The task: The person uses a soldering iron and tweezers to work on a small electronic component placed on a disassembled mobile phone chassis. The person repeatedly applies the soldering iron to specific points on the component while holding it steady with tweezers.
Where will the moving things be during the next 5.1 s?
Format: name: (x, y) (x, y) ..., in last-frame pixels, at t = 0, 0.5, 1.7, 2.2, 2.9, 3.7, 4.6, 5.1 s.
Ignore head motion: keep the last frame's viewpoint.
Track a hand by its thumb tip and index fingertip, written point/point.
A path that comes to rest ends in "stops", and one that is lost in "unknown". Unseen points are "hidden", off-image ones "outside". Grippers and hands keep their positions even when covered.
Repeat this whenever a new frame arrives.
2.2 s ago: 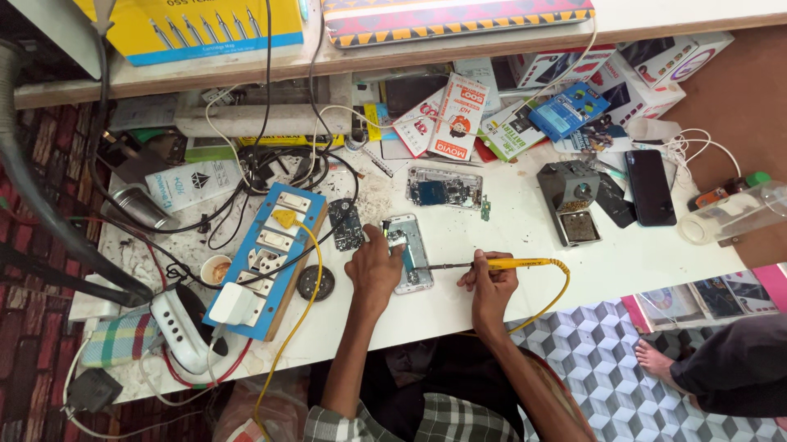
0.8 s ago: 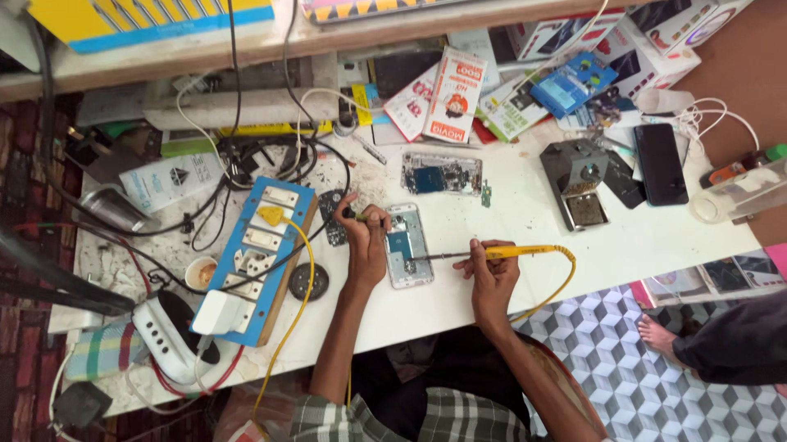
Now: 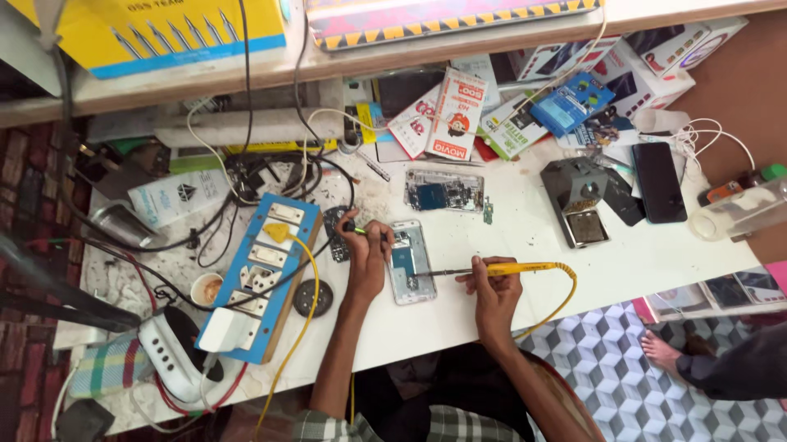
green and black tweezer-like tool: (360, 231) (357, 229) (357, 228) (363, 233) (361, 231) (360, 230) (361, 227) (378, 233)
left hand: (374, 226)/(366, 217) (369, 222)/(363, 212) (371, 223)/(360, 213) (379, 228)/(365, 213) (375, 228)/(361, 214) (375, 223)/(360, 209) (377, 223)/(364, 211) (390, 235)/(375, 215)

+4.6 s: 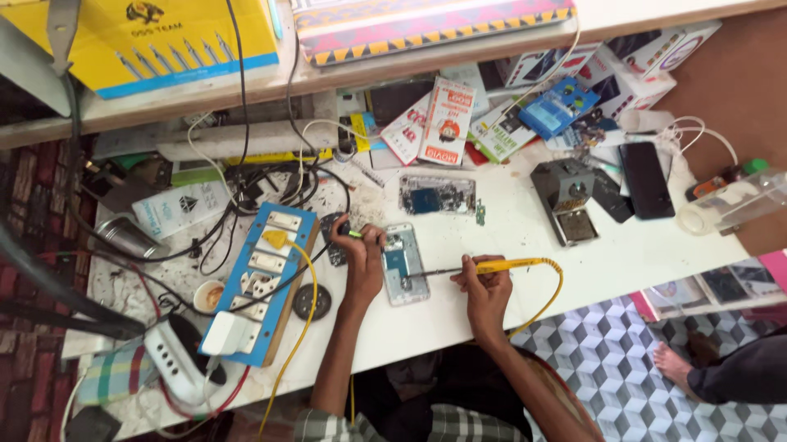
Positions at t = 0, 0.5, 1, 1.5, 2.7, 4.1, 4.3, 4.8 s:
green and black tweezer-like tool: (355, 235) (372, 240) (374, 244) (368, 241) (364, 245) (364, 248) (363, 240) (361, 239)
left hand: (371, 230)/(357, 220) (383, 242)/(368, 222) (385, 245)/(376, 235) (379, 242)/(367, 224) stops

